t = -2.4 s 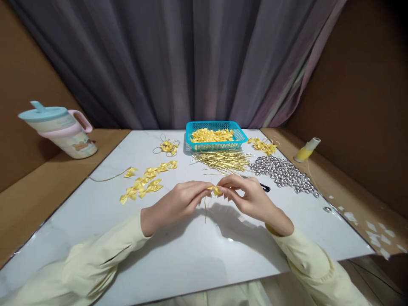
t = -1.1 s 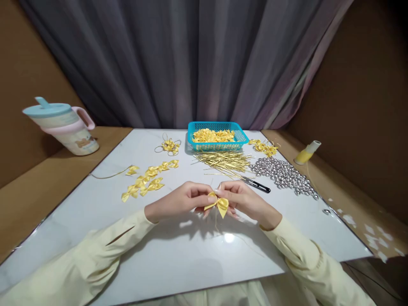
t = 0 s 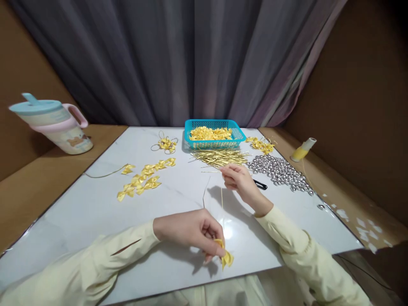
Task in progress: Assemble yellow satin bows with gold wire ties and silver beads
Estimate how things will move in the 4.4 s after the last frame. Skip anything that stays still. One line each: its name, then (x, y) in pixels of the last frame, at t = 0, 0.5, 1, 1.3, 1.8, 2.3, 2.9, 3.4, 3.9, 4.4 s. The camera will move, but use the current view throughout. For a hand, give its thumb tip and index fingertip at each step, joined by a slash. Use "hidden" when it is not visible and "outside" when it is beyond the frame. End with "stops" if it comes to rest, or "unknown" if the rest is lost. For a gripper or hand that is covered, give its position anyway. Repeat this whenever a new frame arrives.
yellow satin bow: (224, 253) (222, 267) (214, 227) (208, 210) (209, 206) (208, 188) (209, 189) (210, 190) (212, 187) (210, 185)
thin gold wire tie: (222, 202) (233, 190) (224, 192) (223, 192) (204, 214) (204, 207) (205, 207) (233, 196) (243, 178) (247, 176)
left hand: (225, 256)/(221, 260) (224, 272)/(219, 271) (214, 229)/(214, 234) (209, 212)/(207, 211) (211, 199)/(213, 196) (213, 192)/(212, 176) (211, 184)/(211, 195) (211, 185)/(210, 197) (211, 182)/(212, 192) (207, 181)/(209, 193)
right hand: (221, 168)/(229, 176) (238, 156)/(245, 163) (249, 147)/(246, 150) (247, 158)/(239, 160) (211, 195)/(211, 194) (215, 183)/(216, 185) (218, 179)/(216, 181) (263, 150)/(260, 155) (286, 147)/(285, 152) (297, 153)/(296, 156)

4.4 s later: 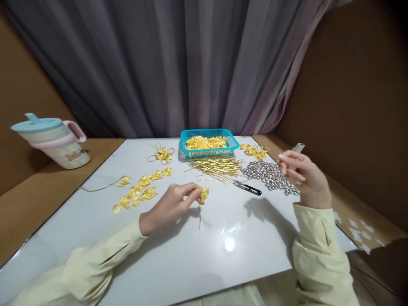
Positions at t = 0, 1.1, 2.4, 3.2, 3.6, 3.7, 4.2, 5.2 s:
yellow satin bow: (204, 194) (196, 178) (250, 179) (251, 183) (252, 184) (252, 185) (249, 178) (213, 149)
thin gold wire tie: (238, 184) (198, 211) (254, 176) (255, 177) (253, 178) (253, 179) (252, 176) (239, 155)
silver bead: hidden hidden hidden hidden (252, 172) (251, 173) (256, 173) (243, 158)
left hand: (201, 191)/(203, 202) (193, 175)/(195, 181) (251, 175)/(250, 182) (254, 178)/(251, 185) (254, 179)/(254, 184) (253, 181)/(255, 184) (250, 174)/(252, 177) (209, 149)/(213, 150)
right hand: (282, 160)/(282, 163) (216, 241)/(216, 251) (261, 171)/(266, 173) (268, 174)/(259, 174) (260, 175)/(251, 172) (257, 176)/(250, 174) (255, 179)/(253, 177) (280, 98)/(268, 106)

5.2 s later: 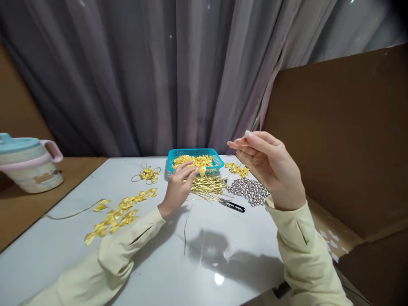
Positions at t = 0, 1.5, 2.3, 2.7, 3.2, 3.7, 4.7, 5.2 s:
yellow satin bow: (201, 171) (205, 176) (208, 181) (210, 183) (211, 184) (209, 185) (220, 203) (222, 208)
thin gold wire tie: (223, 177) (209, 148) (215, 149) (226, 149) (228, 151) (238, 155) (238, 165) (237, 170)
silver bead: (225, 181) hidden hidden (201, 198) (202, 199) (208, 203) (218, 209) hidden
left hand: (197, 171)/(201, 172) (200, 173)/(203, 180) (207, 178)/(207, 186) (206, 179)/(206, 191) (208, 180)/(208, 190) (207, 182)/(206, 192) (218, 199)/(219, 209) (228, 214)/(228, 212)
right hand: (248, 137)/(241, 141) (207, 118)/(208, 124) (216, 112)/(216, 121) (233, 110)/(234, 118) (240, 111)/(239, 119) (257, 126)/(256, 129) (245, 136)/(245, 139) (241, 137)/(241, 138)

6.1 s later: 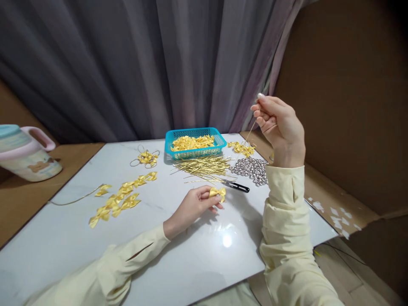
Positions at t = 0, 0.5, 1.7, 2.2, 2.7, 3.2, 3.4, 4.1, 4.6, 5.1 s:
yellow satin bow: (218, 194) (224, 200) (225, 203) (224, 203) (214, 206) (210, 210) (209, 210) (204, 217) (202, 217) (203, 222)
thin gold wire tie: (245, 143) (244, 141) (243, 142) (251, 148) (234, 176) (238, 176) (245, 181) (236, 191) (232, 194) (217, 218)
silver bead: hidden (223, 205) hidden hidden (212, 211) (206, 213) (207, 214) hidden hidden hidden
left hand: (223, 198)/(223, 198) (222, 197)/(226, 204) (228, 206)/(229, 205) (226, 206)/(227, 206) (217, 209)/(217, 211) (210, 208)/(212, 214) (210, 214)/(213, 218) (206, 219)/(206, 225) (204, 221)/(205, 226) (204, 227)/(207, 231)
right hand: (259, 97)/(259, 101) (255, 97)/(254, 101) (255, 96)/(253, 100) (266, 102)/(264, 106) (249, 134)/(254, 138) (255, 149)/(258, 152) (256, 148)/(258, 150) (255, 167)/(255, 168) (258, 173)/(254, 172) (223, 204)/(226, 208)

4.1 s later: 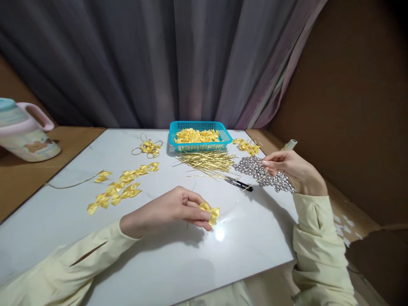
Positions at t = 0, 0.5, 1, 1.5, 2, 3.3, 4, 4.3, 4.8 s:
thin gold wire tie: (244, 189) (240, 192) (224, 215) (221, 224) (219, 225) (218, 224) (217, 227) (215, 228) (215, 224)
left hand: (213, 216)/(212, 221) (211, 217)/(211, 222) (210, 224)/(212, 228) (208, 226)/(210, 232) (207, 224)/(209, 229) (210, 214)/(211, 214) (209, 204)/(210, 213) (207, 204)/(209, 213) (204, 204)/(205, 212)
right hand: (264, 165)/(264, 167) (268, 172)/(263, 170) (232, 201)/(233, 205) (225, 206)/(222, 214) (229, 205)/(222, 213) (237, 199)/(224, 206) (237, 200)/(224, 206) (234, 197)/(221, 205) (226, 196)/(220, 206)

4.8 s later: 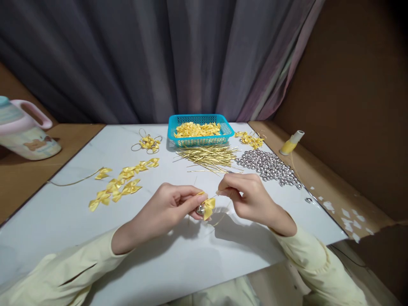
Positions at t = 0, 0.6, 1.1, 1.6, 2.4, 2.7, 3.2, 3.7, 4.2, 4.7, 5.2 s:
yellow satin bow: (207, 206) (207, 201) (209, 196) (208, 199) (208, 198) (208, 197) (209, 202) (211, 201) (212, 205) stops
thin gold wire tie: (220, 219) (216, 218) (211, 217) (209, 216) (210, 216) (207, 215) (207, 218) (208, 217) (208, 217) stops
silver bead: (200, 210) (200, 206) (219, 207) (219, 203) (220, 208) (215, 207) hidden hidden hidden (220, 213) (223, 213)
left hand: (208, 199)/(209, 207) (207, 195)/(208, 203) (210, 191)/(211, 196) (208, 191)/(205, 197) (205, 192)/(204, 201) (204, 191)/(202, 200) (206, 192)/(202, 205) (211, 199)/(209, 208) (208, 197)/(210, 209) (207, 198)/(211, 209) (202, 199)/(210, 207)
right hand: (230, 191)/(225, 200) (230, 193)/(228, 201) (232, 190)/(232, 198) (235, 195)/(231, 199) (236, 198)/(228, 202) (230, 191)/(228, 198) (221, 190)/(227, 198) (223, 189)/(229, 198) (220, 189)/(229, 197) (226, 189)/(232, 198) (233, 194)/(231, 204)

